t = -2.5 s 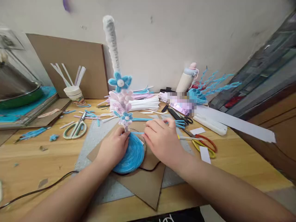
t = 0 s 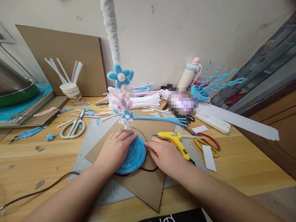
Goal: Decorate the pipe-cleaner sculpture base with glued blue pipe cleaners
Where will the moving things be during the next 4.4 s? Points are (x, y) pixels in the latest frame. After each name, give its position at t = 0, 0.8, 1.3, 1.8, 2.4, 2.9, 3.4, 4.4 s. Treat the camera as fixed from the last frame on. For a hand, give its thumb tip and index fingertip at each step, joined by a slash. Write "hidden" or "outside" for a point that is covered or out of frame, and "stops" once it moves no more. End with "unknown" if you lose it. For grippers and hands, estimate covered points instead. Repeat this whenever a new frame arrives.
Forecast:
blue pipe cleaner strip: (144, 143) (145, 145) (145, 144) (146, 146) (146, 146) (147, 146) (147, 147) (152, 152)
left hand: (129, 140)/(136, 135) (129, 144)/(138, 138) (135, 146)/(140, 136) (135, 149)/(136, 140) (118, 139)/(112, 140) (135, 146)/(141, 140) stops
right hand: (150, 148)/(144, 148) (150, 149)/(143, 150) (150, 149)/(144, 150) (150, 150)/(143, 149) (150, 150)/(143, 148) (151, 149)/(146, 149) (151, 150)/(147, 153) (171, 129)/(175, 139)

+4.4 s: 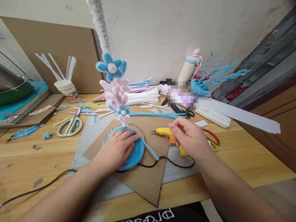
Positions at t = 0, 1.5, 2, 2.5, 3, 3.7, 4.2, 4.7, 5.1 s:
pipe-cleaner flower sculpture with round blue base: (126, 148) (124, 149) (119, 145) (126, 146) stops
yellow hot glue gun: (168, 133) (168, 141) (175, 140) (168, 141) (167, 141) (170, 145) (168, 143) (170, 149) (170, 152)
blue pipe cleaner strip: (149, 149) (149, 149) (152, 147) (140, 134) (139, 133) stops
left hand: (134, 143)/(141, 137) (141, 152)/(141, 139) (146, 145)/(142, 143) (144, 136)/(137, 142) stops
right hand: (169, 124)/(173, 134) (164, 145)/(164, 153) (172, 145)/(170, 152) (165, 146)/(165, 153) (161, 146)/(163, 152) (164, 151)/(165, 155) (163, 149)/(162, 151) (166, 156)/(166, 159) (167, 158)/(171, 165)

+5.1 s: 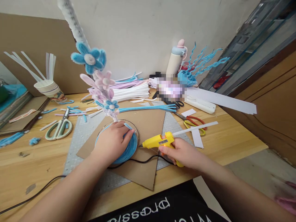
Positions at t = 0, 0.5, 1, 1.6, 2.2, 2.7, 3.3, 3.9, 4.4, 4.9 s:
yellow hot glue gun: (161, 141) (166, 127) stops
blue pipe cleaner strip: (129, 126) (137, 133) (137, 132) (137, 134) (138, 137) (138, 140) (138, 143) (137, 144) stops
left hand: (133, 130)/(129, 137) (135, 134)/(134, 133) (125, 136)/(134, 133) (124, 136)/(134, 133) (124, 137)/(133, 134) (125, 137)/(133, 134) (127, 139)/(133, 133) (126, 139)/(131, 131) (126, 138)/(131, 134) (132, 142)/(132, 135)
right hand: (159, 147)/(163, 153) (161, 132)/(159, 128) (141, 134)/(140, 136) (143, 136)/(136, 135) (143, 138)/(138, 139) (142, 141)/(139, 143) (143, 146)/(140, 147) (141, 148)/(138, 148) (143, 150)/(144, 153) (143, 152)/(144, 155)

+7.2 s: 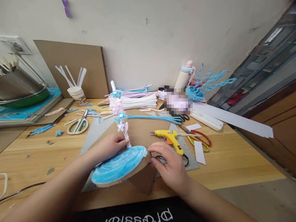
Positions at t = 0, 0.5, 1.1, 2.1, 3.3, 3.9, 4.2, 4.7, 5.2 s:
pipe-cleaner flower sculpture with round blue base: (121, 164) (126, 155) (124, 154) (125, 151) stops
yellow hot glue gun: (169, 136) (169, 136) (167, 136) (185, 155) (181, 152) (180, 154) (180, 155) (181, 156) (191, 170)
blue pipe cleaner strip: (146, 151) (138, 144) (138, 143) (145, 137) (148, 138) (149, 136) stops
left hand: (129, 140)/(125, 148) (132, 165)/(135, 152) (132, 163)/(130, 150) (132, 157)/(129, 146) (131, 159)/(129, 149) stops
right hand: (152, 155)/(148, 151) (147, 153)/(143, 148) (173, 144)/(174, 143) (182, 165)/(170, 161) (174, 156)/(169, 156) (172, 161)/(170, 165) (171, 163)/(171, 170) (172, 165)/(167, 167) (179, 180)/(184, 180)

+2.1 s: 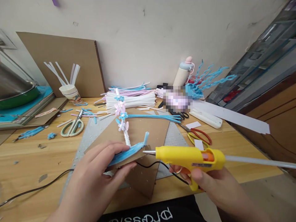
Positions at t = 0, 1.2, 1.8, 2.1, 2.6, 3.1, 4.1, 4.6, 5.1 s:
yellow hot glue gun: (192, 159) (186, 155) (185, 157) (186, 159) (187, 160) (199, 176) (155, 132) stops
blue pipe cleaner strip: (146, 139) (149, 140) (150, 138) (150, 137) (150, 136) (151, 137) (148, 137) (143, 145) (140, 149)
right hand: (189, 171)/(174, 165) (179, 159)/(171, 159) (177, 165)/(174, 169) (176, 168)/(176, 174) (177, 171)/(171, 172) (186, 187)/(191, 186) (148, 138)/(145, 138) (147, 146)/(143, 149) (145, 151)/(140, 152)

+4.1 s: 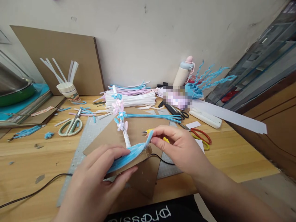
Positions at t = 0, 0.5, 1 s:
blue pipe cleaner strip: (149, 137) (144, 145) (141, 149)
right hand: (150, 139)/(147, 138) (149, 147)/(145, 149) (147, 151)/(142, 153)

